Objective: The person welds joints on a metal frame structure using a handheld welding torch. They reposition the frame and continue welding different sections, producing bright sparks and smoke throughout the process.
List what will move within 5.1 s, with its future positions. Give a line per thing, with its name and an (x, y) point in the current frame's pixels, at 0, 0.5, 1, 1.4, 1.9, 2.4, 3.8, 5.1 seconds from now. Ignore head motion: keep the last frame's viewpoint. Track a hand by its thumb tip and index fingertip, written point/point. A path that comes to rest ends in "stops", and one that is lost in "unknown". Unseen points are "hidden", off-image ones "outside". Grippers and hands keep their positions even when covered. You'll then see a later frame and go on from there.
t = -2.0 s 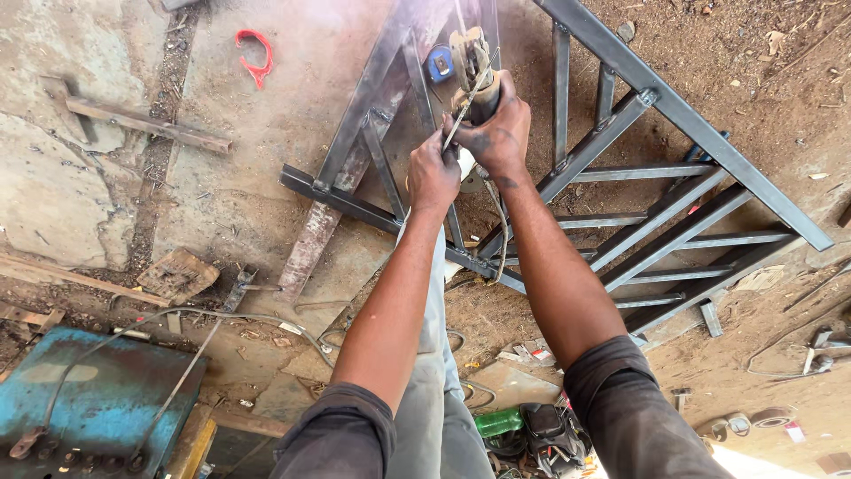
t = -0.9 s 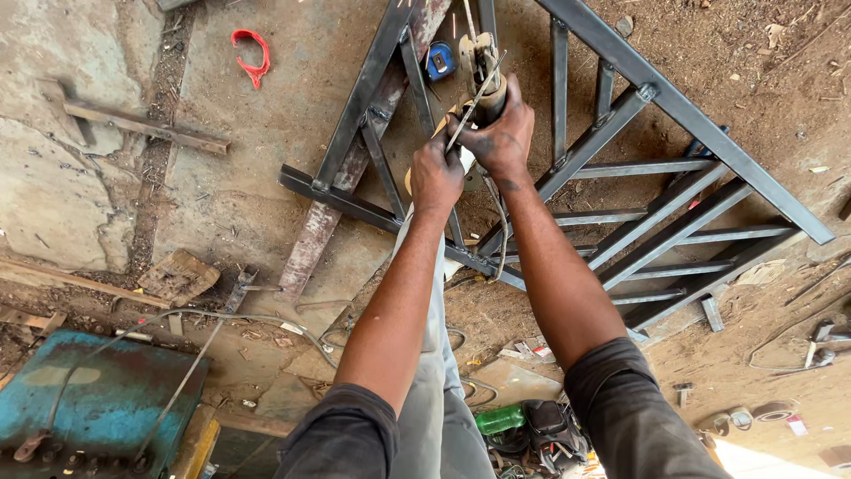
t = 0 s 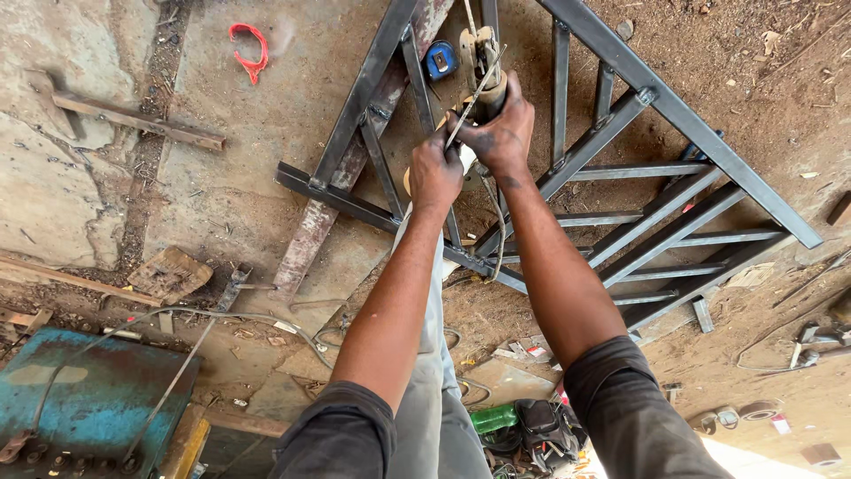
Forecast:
left hand: (452, 148)/(452, 143) (451, 138)/(454, 122) (448, 145)/(449, 136) (448, 142)/(452, 121) (449, 142)/(450, 137) stops

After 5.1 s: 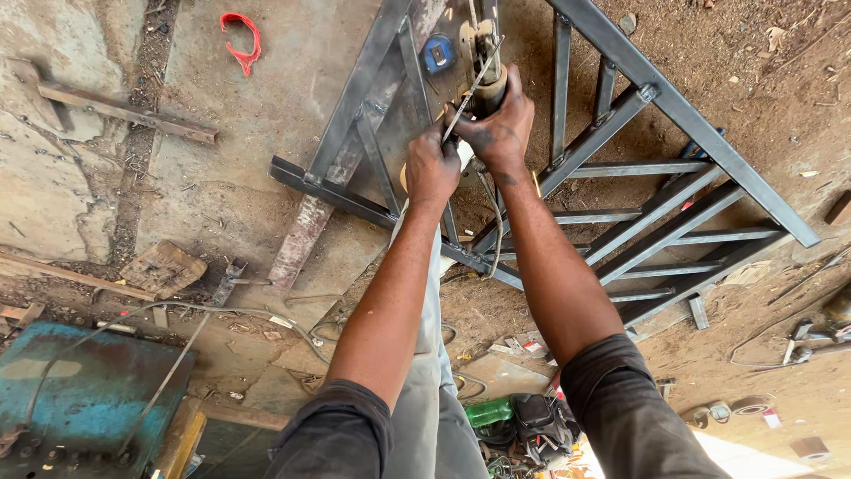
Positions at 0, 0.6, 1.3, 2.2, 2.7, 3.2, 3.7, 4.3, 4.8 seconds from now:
welding electrode holder (torch): (484, 63) (480, 57) (482, 58) (483, 59) (488, 57) (462, 43) (496, 44) (491, 56) (502, 59)
thin spare welding rod: (465, 100) (464, 96) (466, 96) (465, 97) (465, 100) (416, 126) (239, 162) (225, 146) (245, 159)
left hand: (449, 140)/(452, 128) (449, 130)/(454, 114) (448, 136)/(448, 130) (448, 139)/(449, 133) (448, 133)/(450, 119) (418, 128)/(417, 102) (268, 123)/(266, 86) (277, 98)/(281, 62) (277, 101)/(281, 65)
right hand: (446, 106)/(483, 74) (446, 105)/(484, 78) (445, 105)/(484, 70) (445, 104)/(483, 72) (447, 103)/(484, 70) (451, 96)/(490, 63) (464, 87)/(502, 52) (459, 92)/(494, 62) (463, 86)/(499, 52)

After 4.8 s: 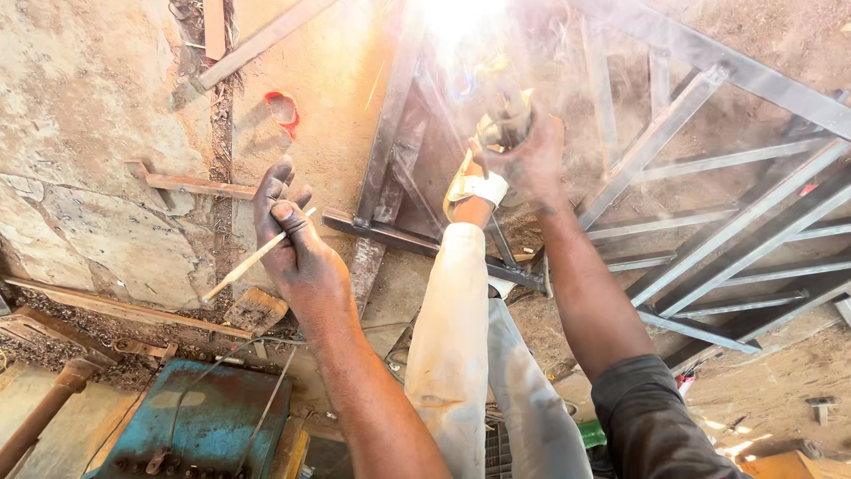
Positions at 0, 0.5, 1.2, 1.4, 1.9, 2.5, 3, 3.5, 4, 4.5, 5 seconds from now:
welding electrode holder (torch): (505, 104) (506, 100) (508, 100) (506, 97) (501, 95) (506, 97) (502, 97) (500, 94) (556, 149) (628, 280) (674, 450)
thin spare welding rod: (259, 254) (257, 254) (261, 253) (257, 254) (252, 254) (250, 255) (249, 254) (249, 251) (254, 243) (287, 225) (433, 244)
left hand: (278, 202)/(284, 167) (276, 199)/(283, 166) (278, 195)/(283, 161) (277, 196)/(283, 160) (275, 193)/(281, 161) (273, 192)/(278, 158) (274, 190)/(279, 155) (275, 190)/(278, 156) (288, 187)/(291, 150) (333, 185)/(342, 148) (476, 221)/(484, 183)
right hand: (470, 138)/(503, 96) (473, 142)/(506, 103) (474, 136)/(508, 101) (474, 137)/(506, 101) (468, 137)/(500, 104) (471, 133)/(504, 98) (471, 136)/(499, 102) (468, 135)/(499, 102) (505, 175)/(550, 135) (575, 289)/(621, 269) (626, 442)/(668, 434)

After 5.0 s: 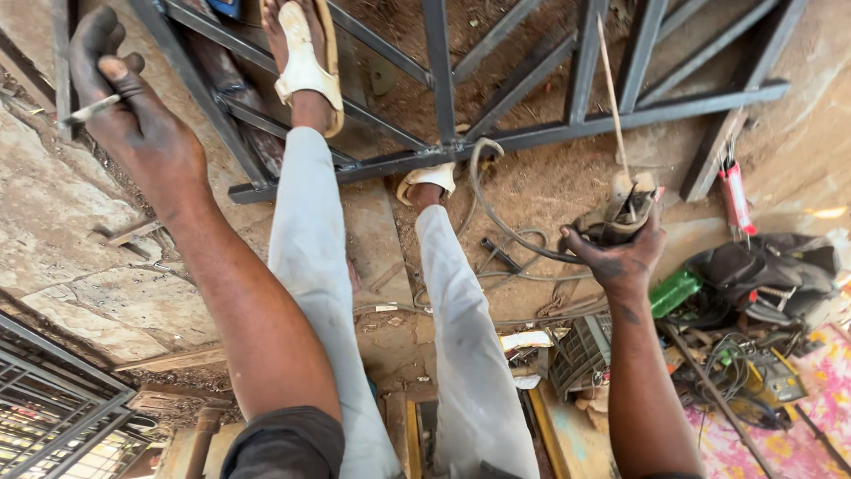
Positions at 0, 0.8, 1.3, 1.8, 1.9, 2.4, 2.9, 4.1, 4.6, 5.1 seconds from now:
welding electrode holder (torch): (625, 210) (528, 144) (471, 108) (472, 102) (470, 101) (467, 97) (462, 102) stops
thin spare welding rod: (96, 108) (450, 184) (443, 123) (436, 120) stops
left hand: (108, 57)/(108, 18) (460, 189)/(463, 156) (428, 144)/(431, 115) (422, 144)/(427, 112) (422, 144)/(426, 112) (427, 136)/(425, 113) (420, 144)/(419, 129) stops
right hand: (568, 231)/(615, 199) (499, 155)/(533, 128) (445, 104)/(481, 89) (442, 97)/(473, 85) (441, 98)/(472, 85) (437, 97)/(481, 81) (433, 104)/(483, 90) (434, 100)/(470, 88) stops

